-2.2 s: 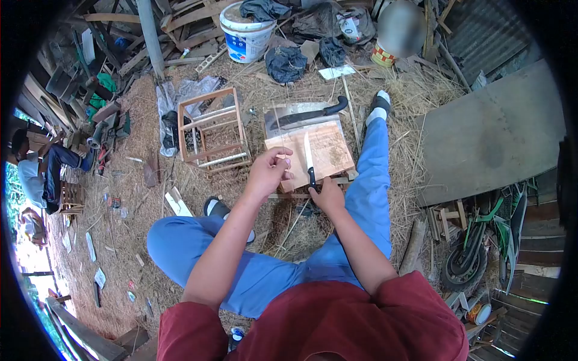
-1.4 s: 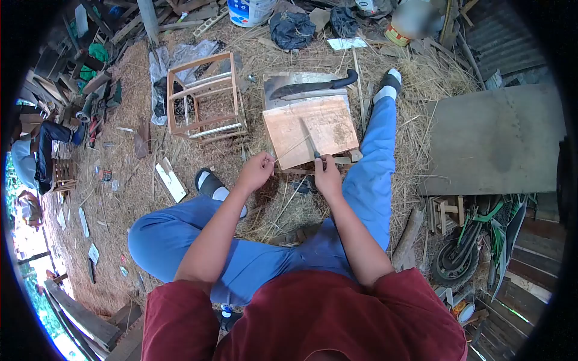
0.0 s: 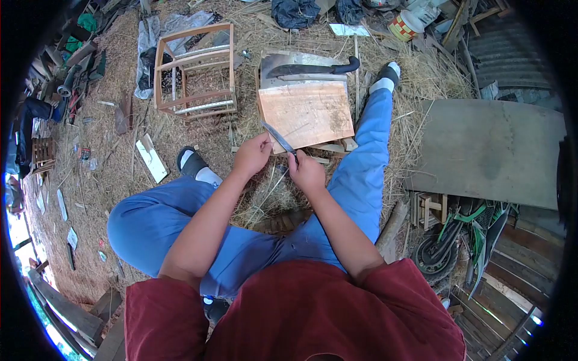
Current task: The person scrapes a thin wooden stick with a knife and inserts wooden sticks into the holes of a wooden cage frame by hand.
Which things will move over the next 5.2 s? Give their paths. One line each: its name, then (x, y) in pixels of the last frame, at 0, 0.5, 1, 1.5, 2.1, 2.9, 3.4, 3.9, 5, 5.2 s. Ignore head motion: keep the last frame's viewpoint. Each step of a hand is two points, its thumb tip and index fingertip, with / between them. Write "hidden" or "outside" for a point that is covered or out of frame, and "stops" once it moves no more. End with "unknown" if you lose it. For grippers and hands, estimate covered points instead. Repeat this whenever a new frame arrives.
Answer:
small black-handled knife: (284, 144) (292, 144) (294, 142) (299, 138) (294, 143) (294, 140) (287, 148) (307, 137) (297, 137) (303, 136)
right hand: (289, 155)/(299, 162) (296, 153)/(304, 159) (300, 154)/(309, 162) (295, 153)/(304, 161) (306, 148)/(312, 157) (299, 151)/(306, 160) (296, 152)/(304, 161) (301, 151)/(309, 158) stops

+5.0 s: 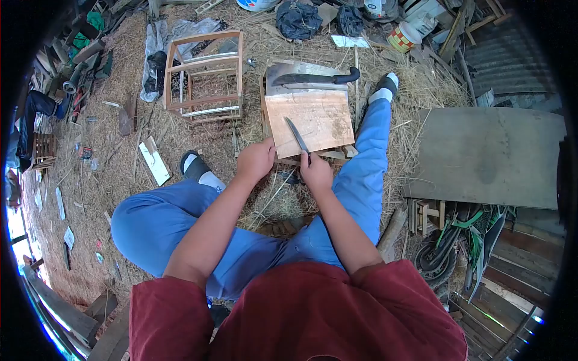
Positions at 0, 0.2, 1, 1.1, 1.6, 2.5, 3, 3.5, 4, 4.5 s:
small black-handled knife: (301, 143) (307, 142) (296, 150) (312, 141) (308, 141) (303, 140) (306, 142) (295, 149) (291, 152) (290, 150)
right hand: (303, 152)/(309, 162) (303, 154)/(310, 163) (306, 156)/(314, 165) (308, 153)/(314, 162) (311, 151)/(317, 161) (306, 151)/(312, 161) (305, 153)/(311, 164) (305, 153)/(311, 163) (294, 160)/(304, 167) (295, 157)/(303, 165)

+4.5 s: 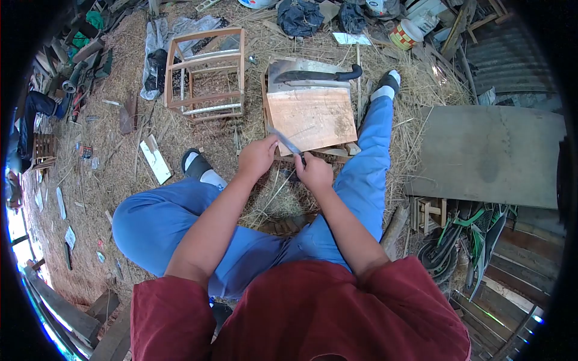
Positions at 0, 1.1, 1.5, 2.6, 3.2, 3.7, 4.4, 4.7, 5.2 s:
small black-handled knife: (293, 148) (314, 140) (319, 138) (294, 152) (316, 140) (311, 140) (311, 140) (307, 142) (296, 149)
right hand: (297, 154)/(306, 163) (310, 151)/(316, 163) (315, 149)/(319, 160) (307, 153)/(312, 163) (318, 149)/(321, 161) (307, 151)/(313, 161) stops

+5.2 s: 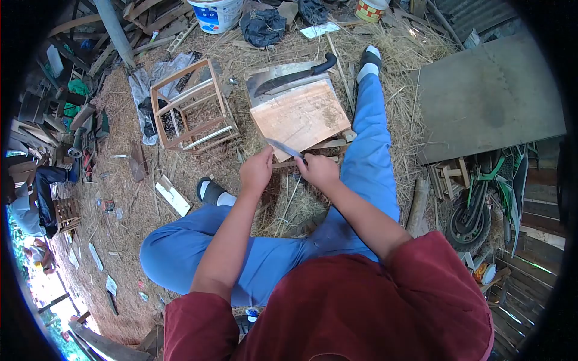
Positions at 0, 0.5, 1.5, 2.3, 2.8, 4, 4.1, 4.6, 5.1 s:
small black-handled knife: (292, 153) (297, 149) (292, 152) (308, 141) (309, 138) (313, 137) (303, 144) (298, 146) (296, 149)

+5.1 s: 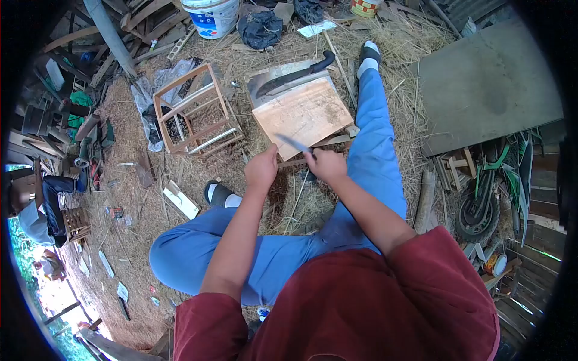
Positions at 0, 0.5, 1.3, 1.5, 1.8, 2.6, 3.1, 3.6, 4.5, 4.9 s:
small black-handled knife: (300, 147) (297, 149) (299, 149) (298, 147) (300, 147) (310, 137) (315, 133) (314, 134) (305, 123) (304, 128)
thin wooden stick: (291, 138) (290, 138) (291, 138) (290, 138) (291, 136) (290, 139) (290, 139) (289, 138) (275, 120) (292, 116)
left hand: (275, 153)/(274, 153) (275, 152)/(274, 153) (273, 154)/(273, 154) (274, 154)/(274, 153) (274, 154)/(273, 153) (275, 152)/(272, 152) (275, 153)/(274, 153) (274, 153)/(273, 151) (266, 138)/(266, 140) (268, 147)/(269, 148)
right hand: (307, 154)/(318, 160) (305, 156)/(318, 162) (307, 156)/(318, 163) (309, 150)/(319, 158) (311, 149)/(321, 156) (313, 147)/(323, 154) (314, 144)/(323, 153) (314, 143)/(323, 152) (317, 138)/(318, 131) (316, 96)/(310, 94)

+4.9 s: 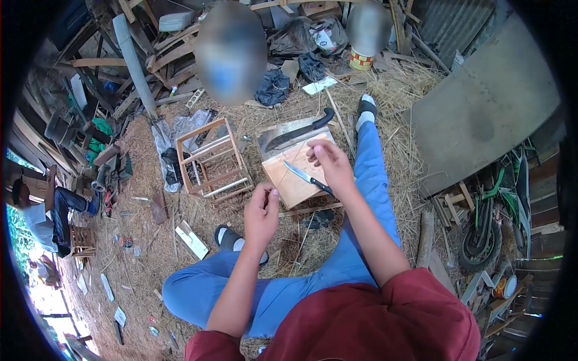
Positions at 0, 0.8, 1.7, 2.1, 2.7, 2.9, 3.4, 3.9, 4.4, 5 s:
left hand: (274, 191)/(275, 192) (273, 201)/(272, 199) (256, 204)/(255, 203) (238, 204)/(238, 203) (244, 206)/(241, 204) (240, 206)/(239, 205) (243, 206)/(242, 205) (248, 206)/(244, 205) (249, 207)/(246, 205) (258, 205)/(256, 202)
right hand: (314, 150)/(309, 148) (321, 144)/(320, 148) (338, 138)/(335, 143) (353, 133)/(349, 138) (333, 140)/(329, 147) (328, 144)/(324, 150) (312, 154)/(309, 159) (295, 169)/(292, 170) (284, 179)/(283, 179) (281, 182)/(282, 184)

